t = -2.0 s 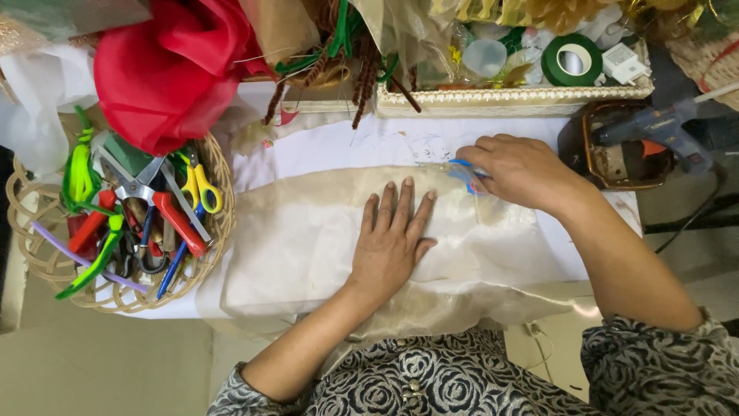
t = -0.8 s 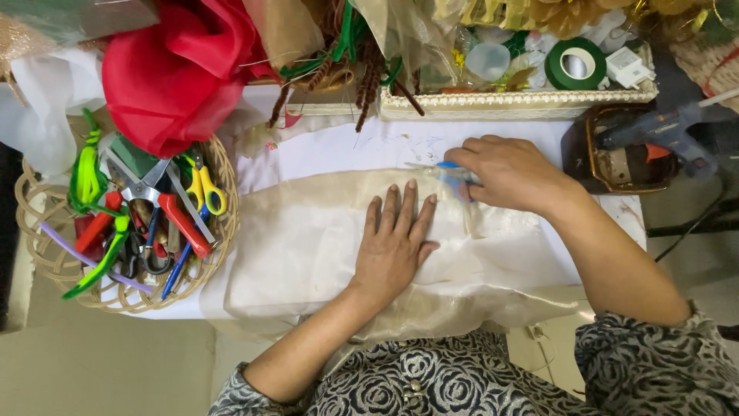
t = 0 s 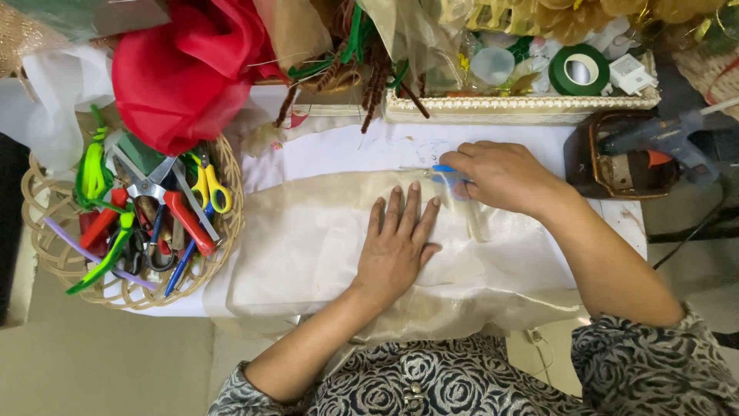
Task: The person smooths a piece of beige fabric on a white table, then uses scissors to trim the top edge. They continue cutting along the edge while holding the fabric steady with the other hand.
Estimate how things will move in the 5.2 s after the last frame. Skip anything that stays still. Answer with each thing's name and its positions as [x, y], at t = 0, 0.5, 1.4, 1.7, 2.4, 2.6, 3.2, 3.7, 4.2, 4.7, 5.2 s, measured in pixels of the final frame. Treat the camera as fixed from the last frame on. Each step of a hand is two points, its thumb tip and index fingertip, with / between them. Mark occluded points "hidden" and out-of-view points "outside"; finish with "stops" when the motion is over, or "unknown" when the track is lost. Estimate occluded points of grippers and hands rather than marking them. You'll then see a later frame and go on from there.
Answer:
blue and pink scissors: [443, 173] [438, 174] [432, 175] [444, 177] [459, 181] [458, 181] [454, 181] [453, 181] [447, 181] [439, 180] [436, 181]
left hand: [440, 249]/[437, 200] [440, 249]/[437, 201] [440, 249]/[436, 202] [446, 250]/[449, 203] [415, 243]/[395, 193] [418, 244]/[395, 194] [423, 249]/[410, 195] stops
right hand: [457, 191]/[447, 170] [451, 194]/[443, 169] [452, 192]/[435, 168] [466, 192]/[448, 170] [480, 197]/[462, 174] [478, 197]/[461, 174] [472, 200]/[456, 175] [470, 197]/[457, 177] [464, 198]/[450, 177] [461, 201]/[442, 174] [456, 196]/[437, 172]

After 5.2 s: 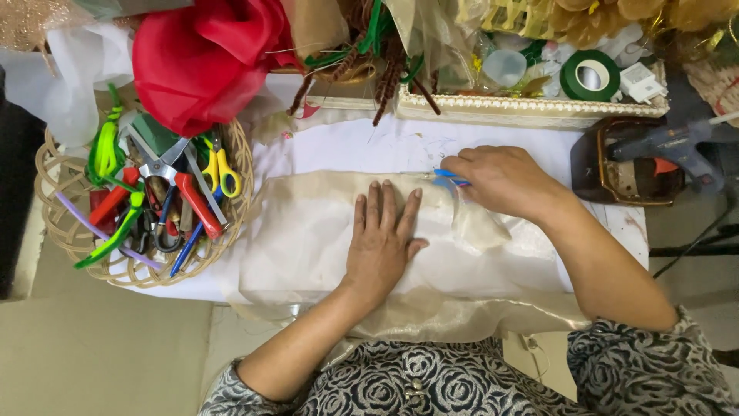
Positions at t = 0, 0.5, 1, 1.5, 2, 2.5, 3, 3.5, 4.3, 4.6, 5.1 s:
blue and pink scissors: [443, 177] [438, 178] [428, 178] [421, 178] [419, 177] [418, 178] [450, 183] stops
sheer beige fabric: [408, 254] [406, 255] [403, 254] [402, 255] [401, 255] [402, 255] [423, 259] stops
left hand: [427, 244]/[418, 190] [427, 244]/[419, 191] [426, 245]/[419, 192] [426, 246]/[419, 192] [428, 246]/[421, 193] [428, 246]/[419, 193] [449, 251]/[454, 200] [408, 237]/[410, 191] [414, 241]/[408, 197] [411, 239]/[401, 199] [411, 237]/[407, 200]
right hand: [463, 193]/[445, 169] [455, 194]/[439, 167] [444, 196]/[429, 168] [436, 196]/[424, 168] [438, 193]/[423, 170] [435, 194]/[419, 171] [467, 202]/[456, 179] [470, 204]/[462, 181] [471, 204]/[462, 181] [470, 204]/[461, 180] [465, 201]/[455, 177]

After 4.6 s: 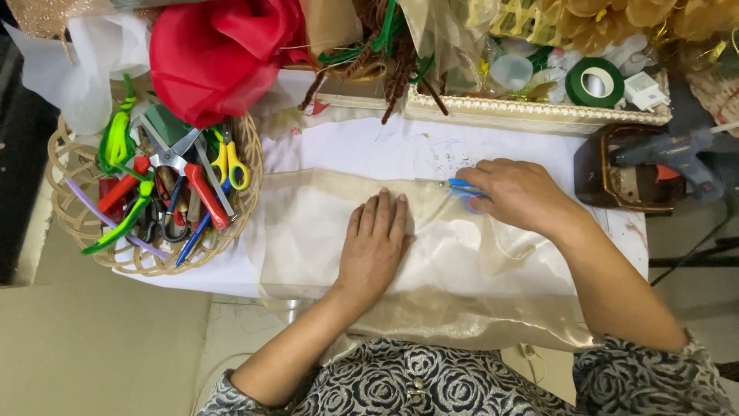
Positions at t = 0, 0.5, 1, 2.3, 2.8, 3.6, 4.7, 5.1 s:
blue and pink scissors: [458, 187] [454, 184] [453, 184] [444, 182] [460, 178] [512, 168] [523, 163] [523, 163]
sheer beige fabric: [420, 260] [419, 260] [419, 259] [418, 259] [422, 259] [429, 252] [411, 255] [405, 257]
left hand: [412, 239]/[403, 199] [412, 236]/[410, 200] [412, 237]/[409, 200] [415, 236]/[413, 197] [418, 235]/[416, 196] [430, 218]/[433, 182] [394, 224]/[386, 190] [378, 210]/[369, 187]
right hand: [472, 205]/[463, 182] [466, 202]/[458, 179] [465, 203]/[456, 178] [458, 197]/[445, 173] [477, 193]/[466, 170] [522, 189]/[523, 160] [423, 182]/[419, 176] [413, 191]/[415, 189]

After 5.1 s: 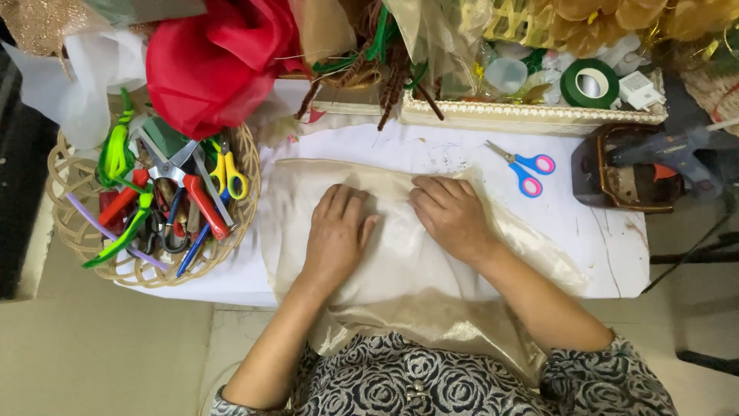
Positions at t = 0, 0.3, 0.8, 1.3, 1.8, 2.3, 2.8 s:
left hand: [378, 217]/[368, 194] [354, 195]/[341, 173] [343, 183]/[332, 174] [341, 187]/[330, 176] [343, 188]/[325, 157] [346, 189]/[325, 154] [351, 199]/[323, 165]
right hand: [413, 197]/[414, 195] [408, 200]/[409, 199] [401, 205]/[404, 197] [388, 219]/[387, 182] [389, 219]/[386, 183] [389, 221]/[385, 188] [404, 223]/[399, 188]

